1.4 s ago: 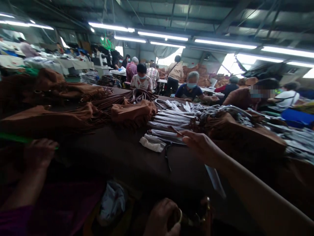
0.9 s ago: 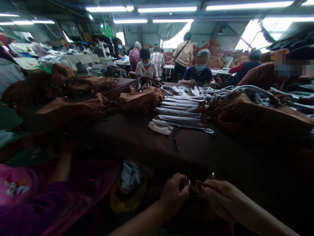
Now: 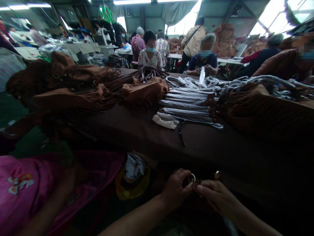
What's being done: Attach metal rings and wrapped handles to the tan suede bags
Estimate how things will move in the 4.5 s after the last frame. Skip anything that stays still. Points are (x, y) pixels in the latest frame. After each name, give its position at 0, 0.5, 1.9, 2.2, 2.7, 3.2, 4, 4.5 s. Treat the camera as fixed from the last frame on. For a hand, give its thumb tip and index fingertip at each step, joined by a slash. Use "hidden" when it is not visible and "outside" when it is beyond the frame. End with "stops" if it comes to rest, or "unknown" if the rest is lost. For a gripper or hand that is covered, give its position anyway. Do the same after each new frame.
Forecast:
tan suede fringed bag: (195, 210) (197, 211) (205, 227) (206, 228) (210, 214) (196, 218) (211, 217) (203, 212)
white paper-wrapped handle: (230, 226) (228, 226) outside outside (194, 202) (197, 199) (206, 168) (188, 183)
left hand: (195, 185)/(194, 178) (203, 199)/(197, 181) (199, 206)/(194, 202) (199, 209)/(195, 204) (199, 206)/(197, 183) (170, 178)/(168, 172) (271, 185)/(244, 183) (239, 191)/(225, 186)
right hand: (197, 185)/(201, 196) (198, 185)/(204, 198) (202, 204)/(210, 218) (203, 202)/(211, 219) (186, 190)/(192, 184) outside (251, 180)/(243, 172) (229, 189)/(231, 184)

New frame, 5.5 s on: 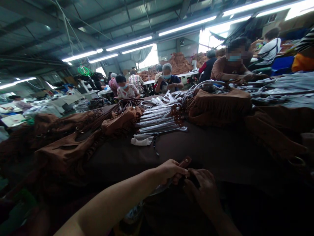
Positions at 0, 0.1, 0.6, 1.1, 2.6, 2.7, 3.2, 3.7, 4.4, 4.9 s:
white paper-wrapped handle: (156, 191) (158, 192) (157, 194) (158, 197) (157, 196) (157, 196) (155, 191) (157, 188) (157, 191) (154, 187)
left hand: (191, 173)/(187, 175) (191, 173)/(186, 176) (190, 178)/(186, 179) (192, 180)/(187, 180) (189, 181)/(186, 182) (190, 181)/(187, 181) (187, 171)/(186, 180) (188, 186)/(181, 185) (188, 191)/(180, 186) (183, 181)/(179, 184)
right hand: (186, 179)/(189, 171) (185, 181)/(188, 171) (188, 182)/(188, 174) (187, 186)/(189, 175) (187, 187)/(188, 178) (187, 186)/(188, 177) (189, 185)/(188, 179) (187, 186)/(186, 179) (184, 191)/(184, 182) (184, 194)/(182, 187)

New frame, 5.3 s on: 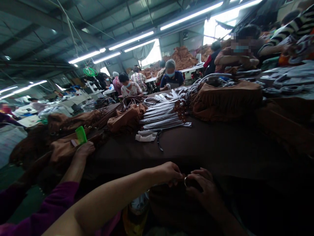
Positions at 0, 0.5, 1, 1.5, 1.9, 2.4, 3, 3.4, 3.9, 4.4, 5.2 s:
tan suede fringed bag: (174, 206) (174, 207) (174, 207) (173, 209) (172, 210) (175, 211) (176, 213) (177, 220) (188, 223) (185, 216) (189, 208)
white paper-wrapped handle: (158, 181) (157, 182) (156, 182) hidden hidden hidden hidden hidden hidden hidden (182, 161)
left hand: (187, 178)/(181, 180) (185, 174)/(180, 177) (183, 177)/(179, 179) (182, 181)/(179, 180) (177, 185)/(177, 186) (181, 192)/(178, 192) (184, 197)/(178, 197) (180, 213)/(174, 211) (186, 200)/(183, 208) (188, 198)/(181, 199) (157, 165)/(158, 163)
right hand: (189, 186)/(189, 178) (188, 186)/(188, 178) (187, 190)/(186, 184) (185, 193)/(185, 187) (186, 195)/(185, 188) (187, 195)/(182, 184) (183, 202)/(184, 196) (179, 217)/(178, 202) (187, 199)/(186, 191) (189, 197)/(185, 186) (224, 179)/(217, 172)

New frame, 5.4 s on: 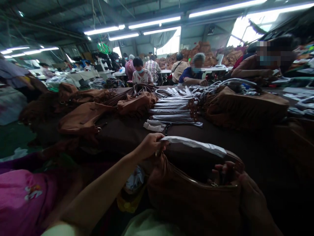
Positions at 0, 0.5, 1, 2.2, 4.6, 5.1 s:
tan suede fringed bag: (196, 200) (186, 188) (186, 183) (206, 168) (236, 98) (236, 98)
white paper-wrapped handle: (195, 144) (190, 137) (187, 135) (198, 121) (231, 77) (231, 77)
tan suede fringed bag: (84, 119) (84, 119) (84, 119) (84, 119) (184, 135) (197, 181)
left hand: (169, 144)/(167, 145) (164, 134)/(167, 139) (166, 148)/(166, 144) (182, 131)/(182, 129) unknown
right hand: (240, 173)/(228, 166) (221, 159)/(217, 153) (215, 159)/(215, 154) unknown

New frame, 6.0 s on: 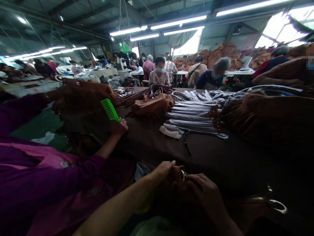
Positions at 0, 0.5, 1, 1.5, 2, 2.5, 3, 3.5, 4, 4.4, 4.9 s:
tan suede fringed bag: (206, 206) (207, 209) (220, 211) (222, 211) (221, 209) (220, 208) (217, 209) (214, 209) (217, 209) (220, 203) (230, 209)
left hand: (177, 159)/(177, 172) (192, 189)/(199, 183) (202, 186)/(208, 180) (207, 186)/(206, 188) (204, 179)/(203, 183) (206, 180)/(205, 185) (203, 181)/(197, 182) (204, 179)/(201, 183) (210, 200)/(205, 196) (208, 184)/(207, 185) (216, 210)/(228, 204)
right hand: (190, 181)/(187, 179) (195, 177)/(195, 176) (218, 188)/(211, 180) (210, 181)/(213, 179) (211, 180)/(207, 179) (211, 178)/(209, 186) (215, 189)/(215, 200) (209, 185)/(206, 181) (211, 192)/(211, 197) (207, 224)/(201, 223) (269, 191)/(273, 186)

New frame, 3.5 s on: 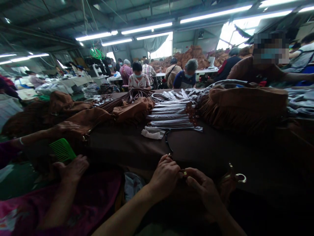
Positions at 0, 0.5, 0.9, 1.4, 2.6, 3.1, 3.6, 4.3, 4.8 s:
tan suede fringed bag: (189, 199) (191, 199) (194, 193) (201, 201) (194, 205) (204, 209) (211, 210) (214, 213) (211, 217)
left hand: (182, 173)/(181, 177) (188, 191)/(184, 189) (186, 176)/(185, 177) (195, 199)/(203, 190) (262, 205)/(256, 201) (277, 217)/(262, 210) (279, 216)/(267, 211) (276, 215)/(265, 211) (281, 220)/(266, 214)
right hand: (187, 177)/(185, 174) (188, 184)/(188, 189) (190, 215)/(185, 216) (233, 168)/(236, 163) (259, 199)/(256, 196) (271, 203)/(267, 205) (273, 200)/(271, 209) (274, 204)/(272, 210) (273, 205)/(270, 206)

